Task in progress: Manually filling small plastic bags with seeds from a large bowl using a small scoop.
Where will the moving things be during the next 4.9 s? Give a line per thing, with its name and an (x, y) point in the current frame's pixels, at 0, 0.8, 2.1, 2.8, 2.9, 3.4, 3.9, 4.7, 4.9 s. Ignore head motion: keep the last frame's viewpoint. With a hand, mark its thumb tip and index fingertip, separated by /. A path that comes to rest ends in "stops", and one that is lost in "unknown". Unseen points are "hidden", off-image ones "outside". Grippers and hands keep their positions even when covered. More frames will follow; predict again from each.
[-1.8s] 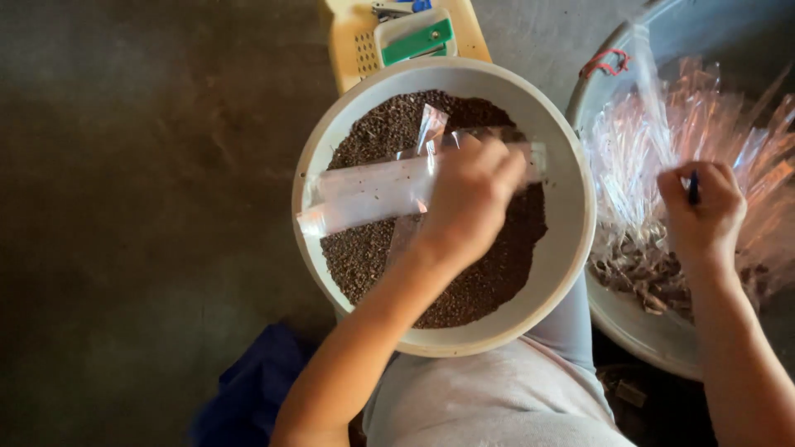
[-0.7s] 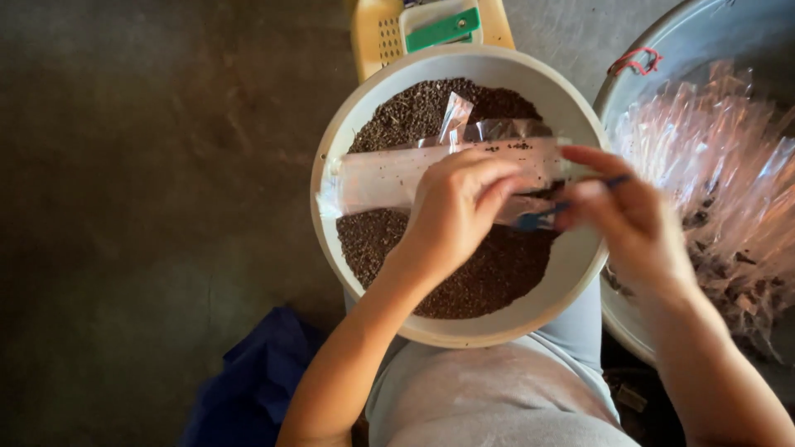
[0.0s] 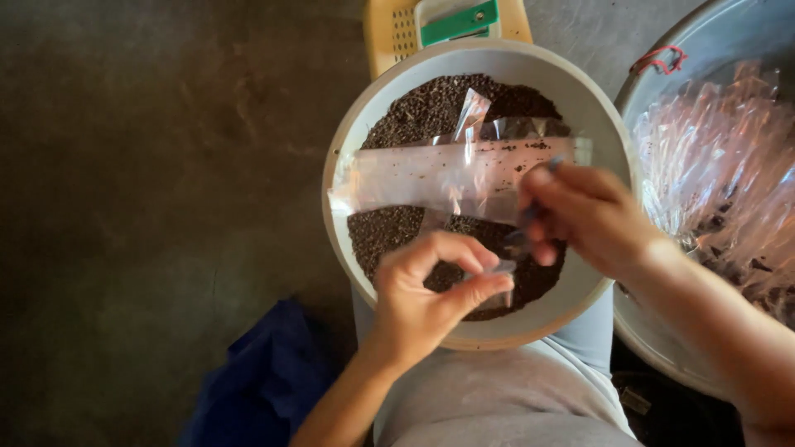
small blue plastic spoon: (532, 209) hidden (622, 266) (596, 215) (568, 198) (528, 204) (498, 209) (541, 188) (555, 181)
narrow clear plastic bag: (499, 281) (524, 175) (513, 167) hidden hidden hidden hidden hidden hidden
narrow clear plastic bag: hidden hidden hidden (559, 208) (561, 196) (580, 213) (473, 269) (559, 190) (534, 156)
left hand: (507, 282)/(477, 275) (462, 168)/(493, 157) (440, 95)/(435, 80) (559, 199)/(552, 193) (561, 201)/(561, 191) (562, 216)/(565, 193) (499, 290)/(442, 276) (567, 249)/(561, 192) (478, 177)/(496, 164)
right hand: (535, 178)/(527, 205) (626, 206)/(610, 229) (595, 243)/(583, 239) (608, 200)/(590, 180) (539, 219)/(527, 192) (547, 223)/(533, 178) (491, 205)/(499, 230) (608, 175)/(600, 174) (681, 166)/(628, 197)

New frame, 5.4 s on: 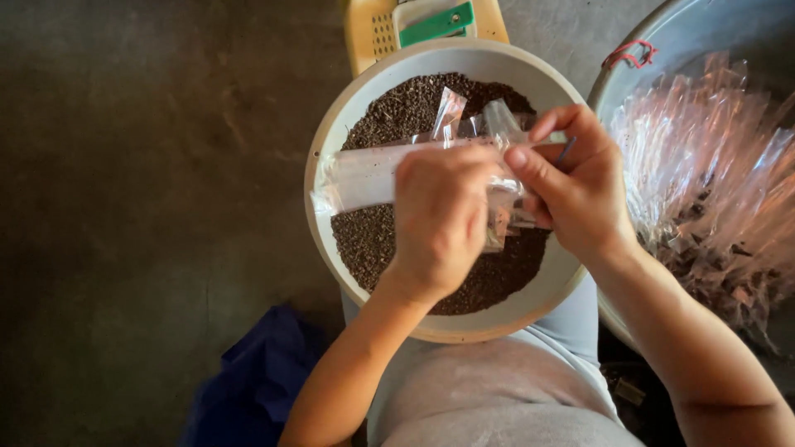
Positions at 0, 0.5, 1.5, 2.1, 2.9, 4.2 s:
small blue plastic spoon: (563, 151) (596, 178) hidden (631, 185) (520, 179) hidden
narrow clear plastic bag: (503, 139) (531, 192) hidden hidden hidden hidden
narrow clear plastic bag: hidden hidden hidden (532, 208) (521, 151) (523, 211)
left hand: (485, 177)/(497, 173) (520, 217)/(523, 183) (499, 223)/(502, 223) (508, 212)/(515, 211) (501, 167)/(512, 154) (549, 234)/(523, 173)
right hand: (510, 164)/(528, 158) (545, 197)/(542, 188) (707, 210)/(728, 191) (638, 169)/(619, 188) (488, 193)/(488, 204) (506, 225)/(499, 203)

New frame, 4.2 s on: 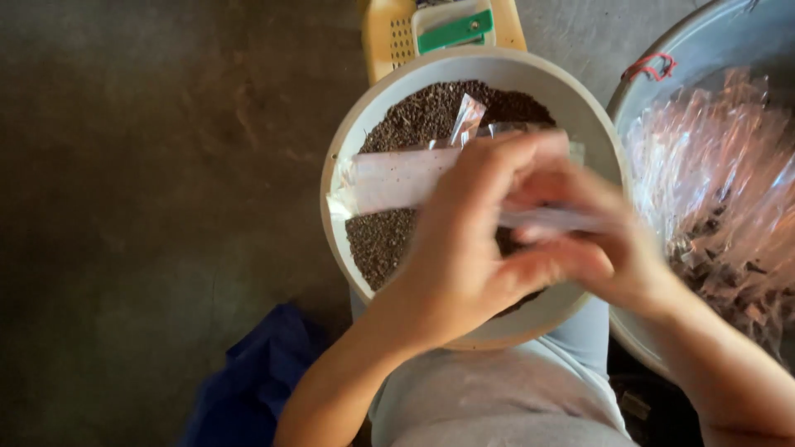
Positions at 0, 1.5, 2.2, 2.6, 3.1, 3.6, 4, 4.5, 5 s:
small blue plastic spoon: hidden (566, 215) (763, 195) (572, 185) (547, 191) (550, 195) (553, 198) (533, 248) (514, 296)
narrow clear plastic bag: (547, 220) (511, 177) hidden hidden hidden hidden hidden hidden hidden
narrow clear plastic bag: hidden hidden (559, 198) (520, 212) (499, 197) (433, 282) (491, 265) (510, 214) (467, 145)
left hand: (578, 246)/(553, 184) (489, 155)/(484, 165) (555, 212)/(549, 215) (531, 198)/(531, 192) (532, 198)/(520, 157) (481, 303)/(416, 276) (520, 279)/(489, 254) (558, 239)/(526, 179) (458, 164)/(469, 143)
right hand: (525, 232)/(518, 209) (535, 214)/(532, 209) (759, 185)/(720, 183) (553, 182)/(551, 189) (507, 209)/(508, 222) (478, 223)/(476, 227) (549, 185)/(539, 211) (515, 238)/(504, 227) (518, 279)/(471, 255)

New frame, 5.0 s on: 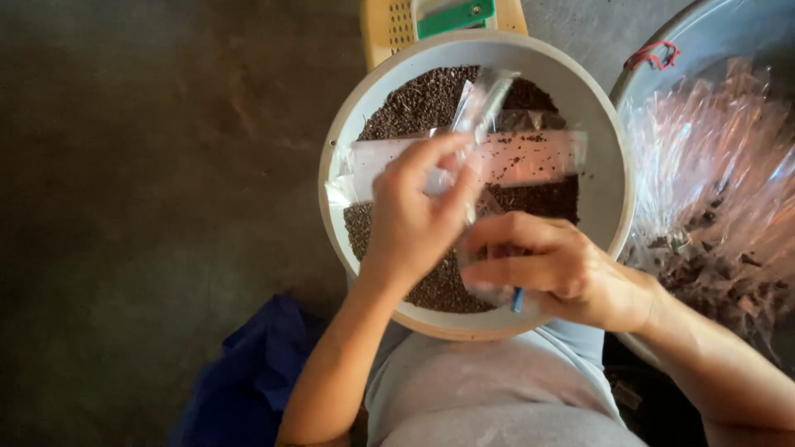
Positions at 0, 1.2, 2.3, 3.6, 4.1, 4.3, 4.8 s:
small blue plastic spoon: (517, 296) (620, 248) (514, 181) (684, 160) (531, 182) (522, 210) (563, 202)
narrow clear plastic bag: (472, 143) (501, 175) hidden hidden hidden hidden hidden
narrow clear plastic bag: hidden hidden (463, 319) (561, 173) (518, 211) (491, 213) (510, 204)
left hand: (463, 162)/(474, 141) (404, 117)/(402, 111) (545, 303)/(484, 273) (490, 191)/(492, 198) (493, 210)/(515, 222) (486, 185)/(496, 186) (514, 186)/(514, 187)
right hand: (521, 278)/(474, 253) (596, 230)/(587, 224) (520, 193)/(503, 197) (664, 155)/(625, 170) (512, 179)/(515, 187) (489, 214)/(494, 209) (518, 202)/(521, 171)

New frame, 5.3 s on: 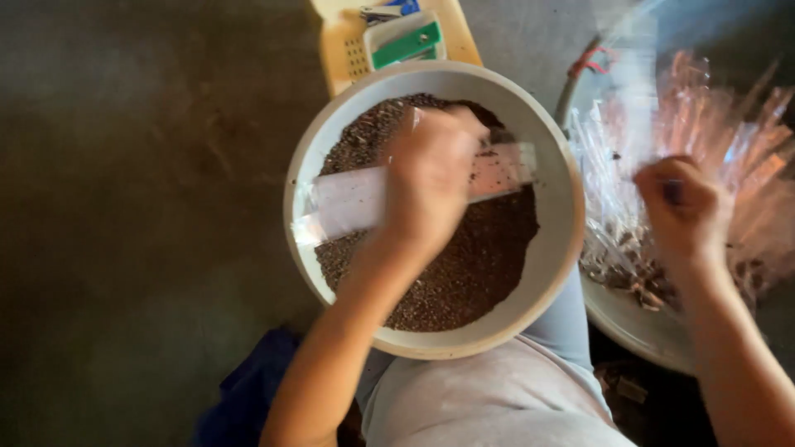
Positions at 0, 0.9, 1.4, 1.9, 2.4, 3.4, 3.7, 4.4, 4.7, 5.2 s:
small blue plastic spoon: (672, 192) (610, 184) (526, 200) (458, 213) (553, 174) (490, 157) (477, 210) (540, 249) (528, 229) (504, 190)
narrow clear plastic bag: hidden hidden (488, 198) (387, 276) (447, 229) (472, 212) (433, 207) (395, 175) (621, 96) (577, 127)
left hand: (468, 139)/(469, 142) (486, 198)/(488, 209) (472, 216)/(475, 200) (428, 284)/(385, 276) (464, 241)/(420, 211) (447, 214)/(469, 209) (423, 191)/(424, 179) (266, 116)/(268, 115) (452, 242)/(458, 238) (465, 185)/(467, 165)
right hand: (639, 177)/(635, 184) (613, 157)/(590, 179) (456, 215)/(454, 218) (450, 206)/(455, 230) (512, 201)/(492, 188) (482, 164)/(481, 164) (442, 214)/(446, 207) (518, 229)/(507, 229) (680, 158)/(691, 151) (475, 206)/(469, 192)

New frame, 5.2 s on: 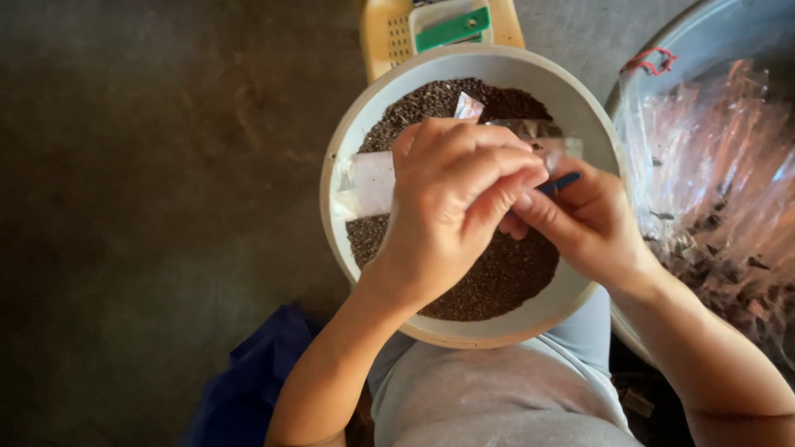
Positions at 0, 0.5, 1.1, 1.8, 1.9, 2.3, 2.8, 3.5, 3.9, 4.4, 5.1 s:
small blue plastic spoon: (555, 185) (554, 178) (517, 187) (542, 174) (546, 172) (565, 161) (574, 173) (728, 189) (748, 198) (686, 196) (564, 192)
narrow clear plastic bag: (544, 161) (531, 169) (459, 241) (554, 175) (585, 142) (543, 164) (528, 188) (679, 100) hidden hidden hidden
narrow clear plastic bag: hidden hidden hidden hidden hidden hidden hidden hidden (549, 186) (529, 201) (490, 267)
left hand: (531, 172)/(534, 152) (528, 177)/(535, 158) (497, 256)/(458, 243) (546, 223)/(542, 177) (490, 183)/(507, 192) (483, 203)/(516, 187) (508, 209)/(511, 194) (534, 163)/(540, 155) (537, 178)/(543, 174) (506, 206)/(514, 196) (521, 276)/(489, 252)
right hand: (523, 199)/(517, 185) (517, 198)/(524, 194) (514, 169)/(505, 193) (593, 166)/(594, 166) (661, 92)/(667, 118) (544, 175)/(531, 148) (529, 193)/(525, 195) (695, 179)/(688, 185) (761, 168)/(713, 173) (493, 206)/(475, 199) (562, 172)/(550, 198)

